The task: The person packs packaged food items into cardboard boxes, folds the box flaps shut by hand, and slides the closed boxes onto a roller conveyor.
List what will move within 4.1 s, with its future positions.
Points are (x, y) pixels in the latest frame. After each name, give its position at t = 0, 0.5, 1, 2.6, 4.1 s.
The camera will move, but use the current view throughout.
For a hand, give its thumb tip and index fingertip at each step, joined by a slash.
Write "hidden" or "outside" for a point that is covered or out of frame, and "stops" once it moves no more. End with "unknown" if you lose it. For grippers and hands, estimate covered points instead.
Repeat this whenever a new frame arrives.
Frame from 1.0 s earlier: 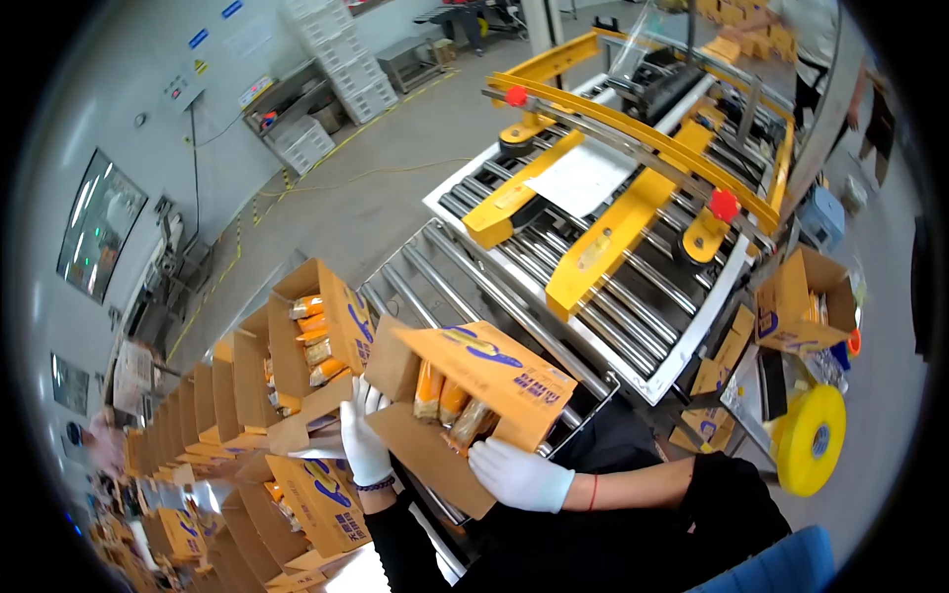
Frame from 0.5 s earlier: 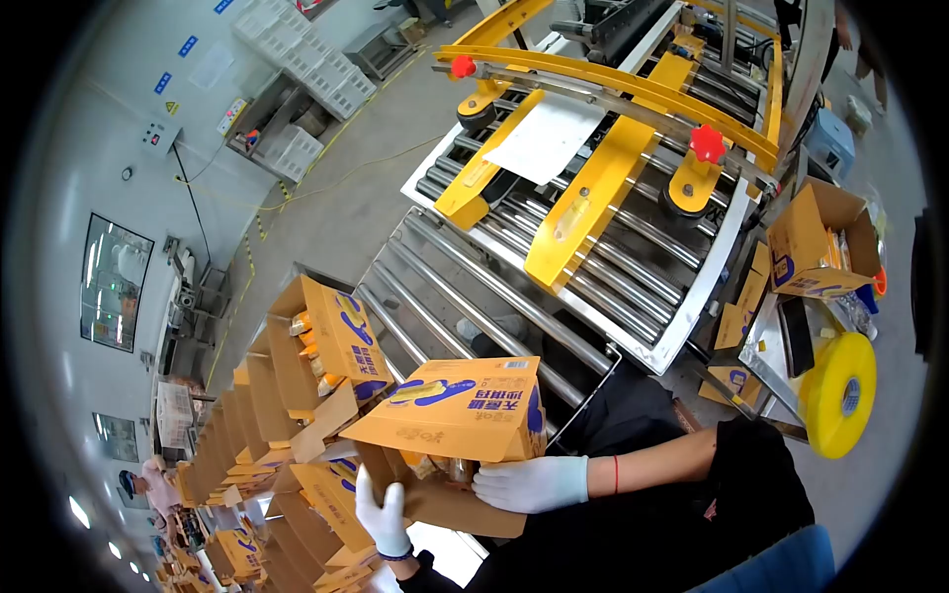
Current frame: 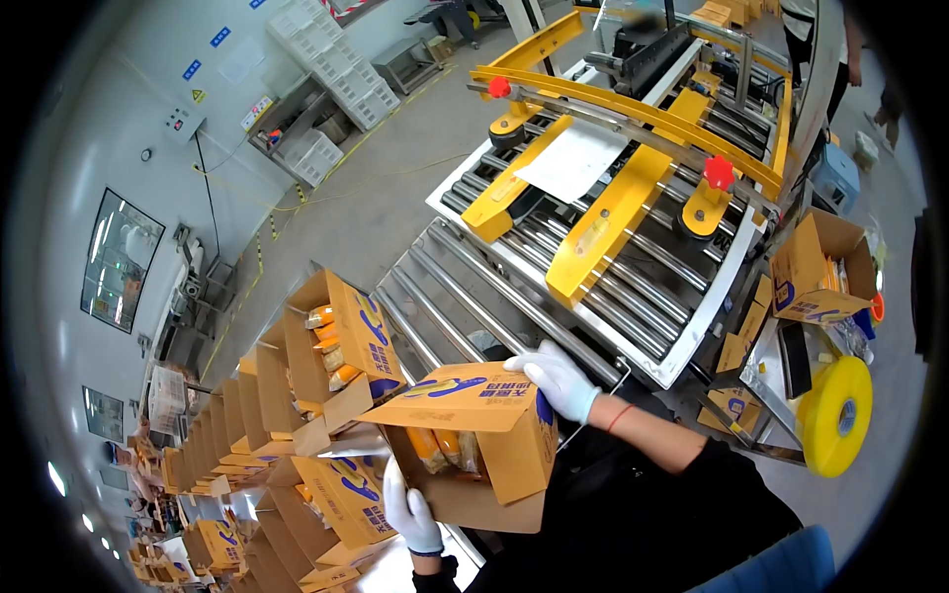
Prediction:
orange cardboard box of snack packs: (467, 442) (457, 410) (434, 373) (545, 201) hidden
orange cardboard box of snack packs: (338, 348) (338, 348) (338, 348) (389, 349) (504, 237)
orange cardboard box of snack packs: (279, 385) (279, 385) (279, 385) (279, 385) (301, 378)
left hand: (413, 487)/(398, 457) (414, 448)/(406, 423) (409, 373)/(398, 377) (356, 317)/(352, 315) (339, 365)/(339, 371)
right hand: (527, 369)/(516, 368) (515, 347)/(499, 334) (508, 373)/(475, 325) (465, 396)/(440, 337) (482, 366)/(450, 334)

